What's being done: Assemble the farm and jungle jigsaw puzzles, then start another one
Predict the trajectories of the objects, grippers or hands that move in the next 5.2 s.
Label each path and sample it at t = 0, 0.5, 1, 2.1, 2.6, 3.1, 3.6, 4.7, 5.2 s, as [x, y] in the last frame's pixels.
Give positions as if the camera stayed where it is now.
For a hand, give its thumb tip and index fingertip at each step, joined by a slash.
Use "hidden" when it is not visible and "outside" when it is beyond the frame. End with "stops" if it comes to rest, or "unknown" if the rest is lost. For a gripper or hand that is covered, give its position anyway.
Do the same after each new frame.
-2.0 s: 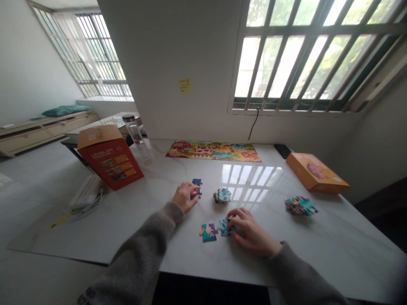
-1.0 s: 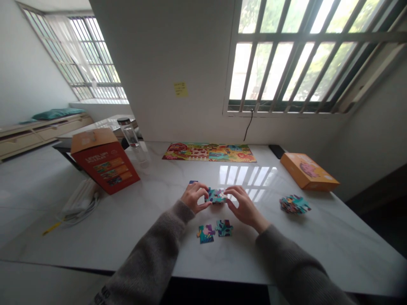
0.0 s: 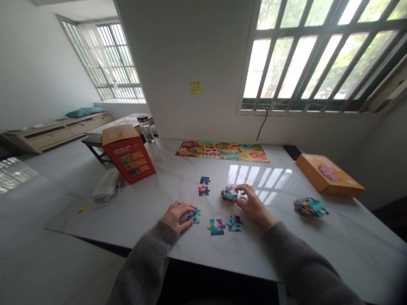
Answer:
purple and teal puzzle piece: [230, 193] [224, 206] [224, 209] [247, 209] [249, 208] stops
orange and green puzzle piece: hidden [230, 192] [230, 192] [230, 192] [229, 192] [251, 194] hidden hidden hidden
left hand: [190, 220]/[194, 212] [190, 224]/[195, 215] [190, 222]/[195, 215] [214, 218]/[218, 210] [218, 218]/[219, 212] [215, 211]/[218, 208] [215, 204]/[218, 201] [226, 196]/[228, 188] [225, 195]/[227, 186]
right hand: [235, 198]/[235, 192] [230, 212]/[228, 205] [230, 216]/[228, 206] [250, 214]/[248, 210] [236, 199]/[233, 194] [247, 192]/[249, 190] [232, 195]/[229, 194] [236, 197]/[233, 190] [239, 196]/[238, 187]

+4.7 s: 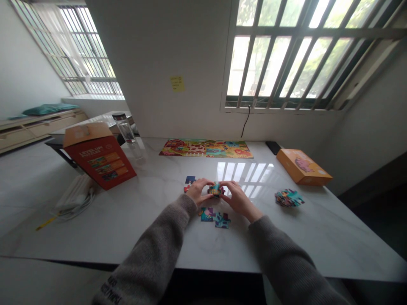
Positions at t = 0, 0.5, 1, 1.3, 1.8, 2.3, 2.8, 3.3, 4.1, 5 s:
yellow-green patterned puzzle piece: [216, 188] [217, 189] [217, 205] stops
white and teal puzzle piece: hidden hidden [217, 187] [215, 187] [208, 189] [210, 207] [210, 214] [210, 215] [196, 234] [196, 234]
left hand: [212, 195]/[214, 186] [211, 194]/[213, 184] [209, 191]/[210, 186] [214, 195]/[212, 183] [206, 196]/[204, 185] [215, 215]/[211, 200] [211, 225]/[207, 207] [211, 228]/[208, 210] [197, 221]/[197, 208] [175, 228]/[180, 224]
right hand: [222, 195]/[219, 188] [225, 194]/[223, 184] [225, 193]/[223, 186] [222, 195]/[221, 188] [240, 189]/[237, 188] [238, 206]/[235, 197] [239, 210]/[234, 197] [239, 210]/[234, 197] [221, 226]/[218, 217] [222, 220]/[217, 220]

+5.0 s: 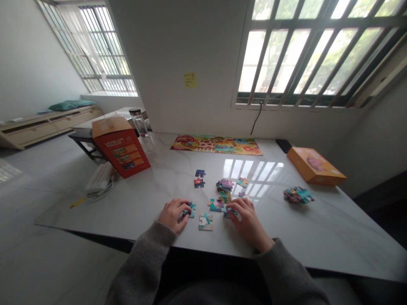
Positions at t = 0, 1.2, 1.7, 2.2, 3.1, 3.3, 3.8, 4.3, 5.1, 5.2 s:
yellow-green patterned puzzle piece: [225, 197] [231, 195] [232, 171] [229, 173] stops
magenta puzzle piece: [225, 183] [217, 172] [214, 173] [205, 170] [210, 170] [214, 165] stops
turquoise and yellow puzzle piece: hidden [224, 184] [224, 184] [225, 185] [232, 176] [231, 177] [232, 177] [233, 175] [238, 182] [241, 183]
blue patterned puzzle piece: hidden hidden hidden hidden [224, 185] [224, 185] [224, 185] [223, 183] [212, 176] [212, 175]
left hand: [186, 215]/[190, 212] [216, 177]/[217, 173] [215, 178]/[214, 175] [207, 174]/[207, 171] [211, 173]/[210, 171] [214, 169]/[214, 168] [216, 170]/[215, 168] [221, 188]/[225, 180] [211, 181]/[212, 177] [211, 181]/[212, 176]
right hand: [230, 211]/[226, 210] [236, 193]/[236, 198] [238, 170]/[237, 174] [225, 190]/[224, 183] [232, 181]/[232, 174] [231, 182]/[232, 175] [234, 181]/[234, 175] [237, 179]/[238, 173] [236, 175]/[233, 172] [242, 175]/[239, 172]

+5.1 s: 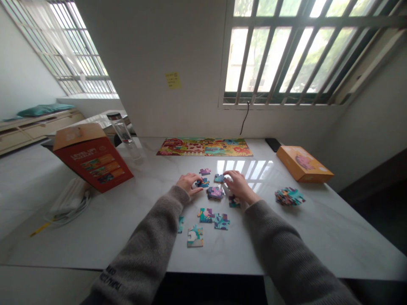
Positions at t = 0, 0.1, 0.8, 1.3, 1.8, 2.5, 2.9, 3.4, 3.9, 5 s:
turquoise and yellow puzzle piece: [229, 186] [233, 187] [235, 187] [222, 176] [220, 178] [218, 181] stops
lilac puzzle piece: [215, 191] [215, 191] [215, 191] [215, 193] [215, 182] [241, 185] stops
left hand: [201, 188]/[201, 183] [201, 187]/[201, 182] [209, 189]/[210, 182] [215, 200]/[213, 190] [212, 191]/[208, 183] [214, 196]/[215, 191] [212, 199]/[213, 193] [213, 198]/[214, 191] [214, 201]/[212, 189] [179, 200]/[182, 198]
right hand: [227, 180]/[223, 176] [233, 179]/[230, 176] [233, 190]/[236, 183] [223, 174]/[224, 173] [225, 176]/[221, 173] [244, 181]/[240, 181] [230, 188]/[227, 183] [224, 199]/[219, 193] [222, 199]/[217, 189] [217, 192]/[219, 191]

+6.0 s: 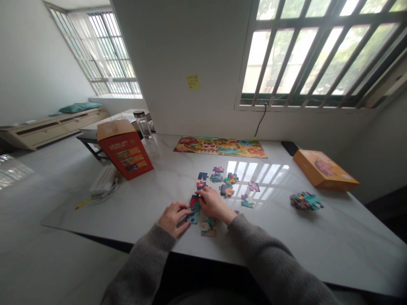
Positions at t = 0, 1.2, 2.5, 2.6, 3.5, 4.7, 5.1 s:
red and navy puzzle piece: [201, 185] [201, 185] [201, 185] [201, 185] [202, 184] [197, 193] [196, 197]
left hand: [188, 220]/[191, 213] [190, 222]/[191, 209] [198, 183]/[200, 180] [198, 180]/[200, 178] [193, 180]/[199, 178] [194, 211]/[194, 197] [193, 218]/[194, 203]
right hand: [201, 200]/[195, 194] [205, 202]/[198, 198] [228, 194]/[231, 190] [228, 194]/[231, 190] [203, 190]/[204, 184] [199, 191]/[198, 188] [199, 198]/[197, 191]

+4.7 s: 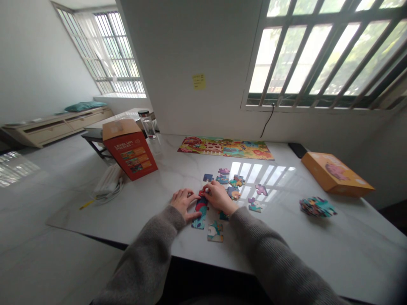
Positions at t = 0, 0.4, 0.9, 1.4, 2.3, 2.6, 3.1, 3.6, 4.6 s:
orange and blue puzzle piece: [233, 193] [233, 193] [237, 193] [253, 191] hidden hidden hidden [248, 197] [248, 197]
slate blue puzzle piece: hidden hidden [230, 191] [231, 190] [222, 178] stops
dark purple puzzle piece: hidden hidden hidden hidden [232, 192] [231, 191] [232, 191] [212, 191] [205, 192]
left hand: [200, 214]/[199, 199] [199, 222]/[199, 206] [208, 199]/[209, 195] [231, 198]/[232, 191] [220, 184]/[219, 181] [220, 185]/[220, 182] [203, 182]/[206, 180] [197, 191]/[196, 192] [202, 199]/[202, 193]
right hand: [204, 193]/[203, 190] [205, 200]/[203, 193] [236, 197]/[235, 195] [249, 190]/[250, 188] [240, 194]/[238, 192] [233, 199]/[232, 192] [234, 197]/[235, 190] [214, 197]/[214, 191] [208, 196]/[205, 192]

